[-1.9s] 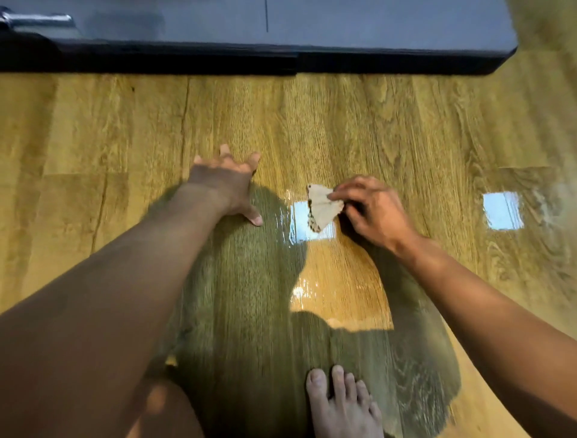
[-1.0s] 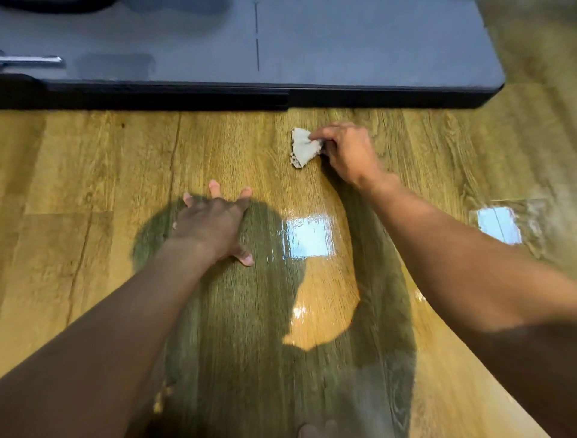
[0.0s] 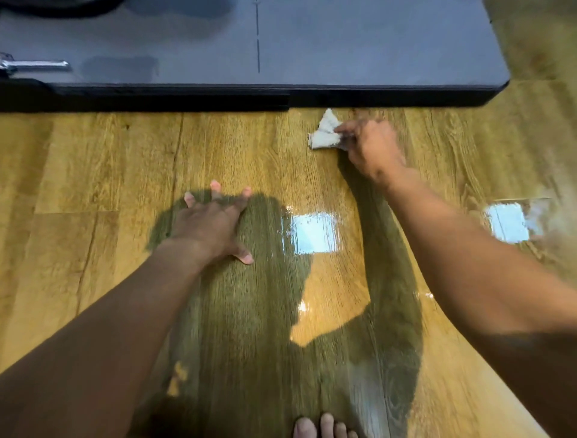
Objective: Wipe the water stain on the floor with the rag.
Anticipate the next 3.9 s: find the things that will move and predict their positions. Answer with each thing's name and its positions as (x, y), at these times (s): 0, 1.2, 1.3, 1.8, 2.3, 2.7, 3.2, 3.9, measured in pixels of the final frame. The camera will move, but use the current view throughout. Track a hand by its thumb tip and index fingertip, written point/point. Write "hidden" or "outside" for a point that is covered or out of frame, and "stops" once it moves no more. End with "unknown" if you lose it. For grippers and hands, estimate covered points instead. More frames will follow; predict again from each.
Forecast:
white rag: (326, 133) (340, 278) (344, 258) (349, 301) (372, 299) (363, 249) (358, 204) (356, 126)
left hand: (252, 258)/(247, 182) (287, 254)/(296, 184) (291, 254)/(303, 183) stops
right hand: (343, 145)/(337, 132) (364, 280)/(354, 263) (366, 267)/(357, 251) (378, 322)/(359, 305) (402, 314)/(381, 297) (390, 261)/(373, 246) (383, 210)/(369, 201) (377, 121)/(364, 111)

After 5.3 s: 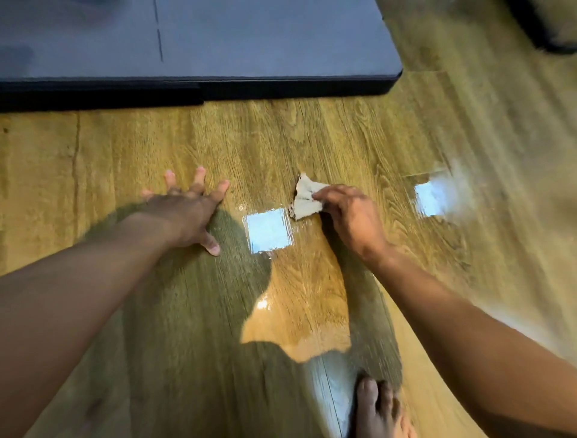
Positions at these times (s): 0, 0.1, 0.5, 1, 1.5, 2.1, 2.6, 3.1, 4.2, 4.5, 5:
white rag: (307, 198) (311, 231) (315, 275) (337, 304) (340, 253) (312, 172) (314, 146) (308, 131) (345, 185) (347, 203) (356, 276)
left hand: (217, 251)/(226, 176) (217, 250)/(225, 176) (217, 249)/(233, 182) (265, 233)/(272, 171) (266, 232)/(271, 159) (264, 236)/(268, 164) (263, 233)/(266, 162) (266, 231)/(269, 161) stops
right hand: (332, 202)/(318, 195) (335, 247)/(320, 238) (339, 292)/(324, 282) (363, 316)/(344, 304) (363, 244)/(345, 234) (333, 173)/(321, 163) (332, 143)/(319, 136) (325, 124)/(311, 115) (369, 181)/(352, 175) (372, 215)/(357, 207) (382, 280)/(363, 272)

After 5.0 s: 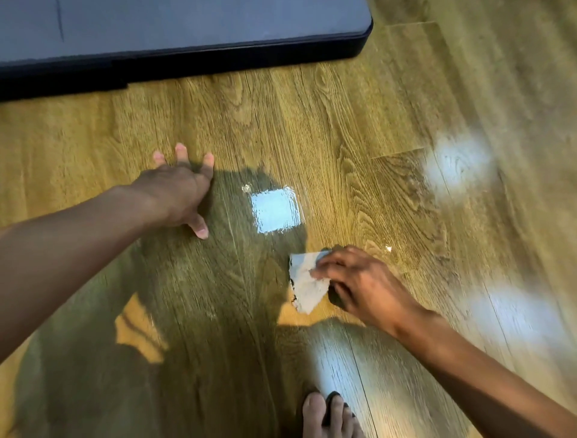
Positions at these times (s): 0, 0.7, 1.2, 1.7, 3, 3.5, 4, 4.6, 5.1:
white rag: (307, 280) (328, 310) (345, 281) (332, 220) (297, 96) (323, 135) (353, 211) (364, 246) (376, 264)
left hand: (205, 236)/(210, 149) (205, 237)/(210, 150) (203, 234)/(208, 150) (205, 231)/(228, 154) (244, 191)/(247, 115) stops
right hand: (337, 284)/(314, 275) (360, 323)/(340, 307) (365, 287)/(352, 273) (352, 204)/(335, 198) (322, 92)/(305, 85) (351, 132)/(334, 127) (381, 217)/(362, 206) (390, 249)/(374, 238) (407, 270)/(390, 260)

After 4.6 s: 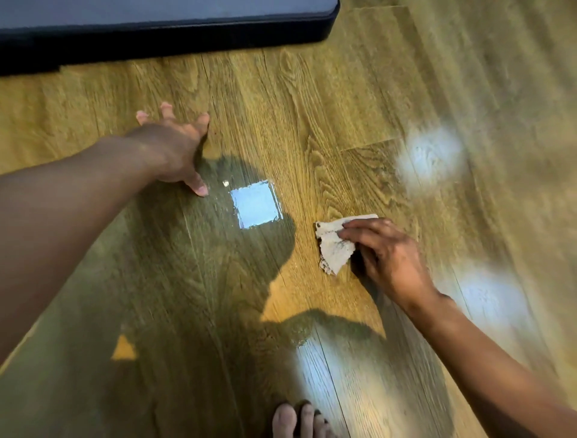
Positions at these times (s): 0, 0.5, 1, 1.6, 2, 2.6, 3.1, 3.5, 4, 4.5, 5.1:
white rag: (335, 244) (347, 262) (351, 215) (331, 159) (311, 103) (317, 76) (352, 155) (374, 245) (379, 286) (389, 221) (356, 168)
right hand: (361, 246)/(345, 235) (379, 268)/(362, 258) (381, 225)/(364, 211) (359, 162)/(341, 148) (340, 107)/(321, 97) (344, 71)/(327, 63) (376, 155)/(359, 143) (397, 241)/(380, 229) (404, 285)/(385, 275) (394, 250)/(399, 220) (368, 187)/(367, 164)

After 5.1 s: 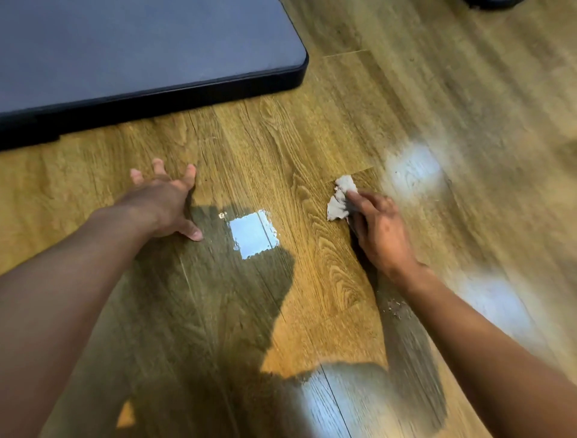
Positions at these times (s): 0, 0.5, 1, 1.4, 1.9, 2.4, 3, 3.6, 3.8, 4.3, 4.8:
white rag: (341, 198) (312, 150) (294, 127) (284, 101) (268, 160) (295, 226) (288, 235) (300, 320) (284, 314) (251, 290) (232, 269)
left hand: (200, 236)/(192, 161) (200, 234)/(191, 159) (201, 236)/(192, 161) (201, 236)/(191, 160) (201, 233)/(192, 160) (197, 232)/(190, 160) (157, 283)/(163, 200) (152, 284)/(161, 201) stops
right hand: (354, 215)/(351, 193) (321, 159)/(318, 149) (305, 142)/(303, 137) (296, 108)/(287, 104) (287, 167)/(276, 159) (311, 227)/(298, 217) (308, 244)/(295, 231) (324, 330)/(305, 319) (305, 314)/(288, 302) (279, 294)/(257, 281) (258, 281)/(236, 268)

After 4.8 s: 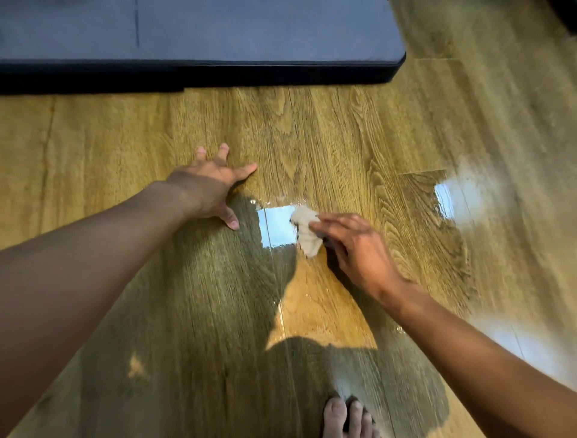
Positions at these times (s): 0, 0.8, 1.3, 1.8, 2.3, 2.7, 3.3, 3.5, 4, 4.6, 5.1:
white rag: (307, 230) (295, 145) (281, 132) (272, 116) (261, 154) (260, 222) (256, 267) (256, 306) (228, 279) (203, 204) (195, 181)
left hand: (236, 225)/(254, 158) (232, 225)/(252, 161) (233, 223)/(254, 160) (231, 220)/(253, 162) (236, 222)/(234, 163) (195, 249)/(208, 169) (159, 257)/(171, 169) (156, 258)/(169, 170) (158, 258)/(153, 165) stops
right hand: (327, 246)/(311, 230) (317, 155)/(302, 144) (302, 138)/(287, 126) (293, 111)/(277, 99) (282, 154)/(265, 143) (282, 222)/(263, 213) (280, 279)/(264, 262) (288, 312)/(260, 301) (255, 275)/(229, 265) (232, 208)/(204, 198) (217, 179)/(197, 170)

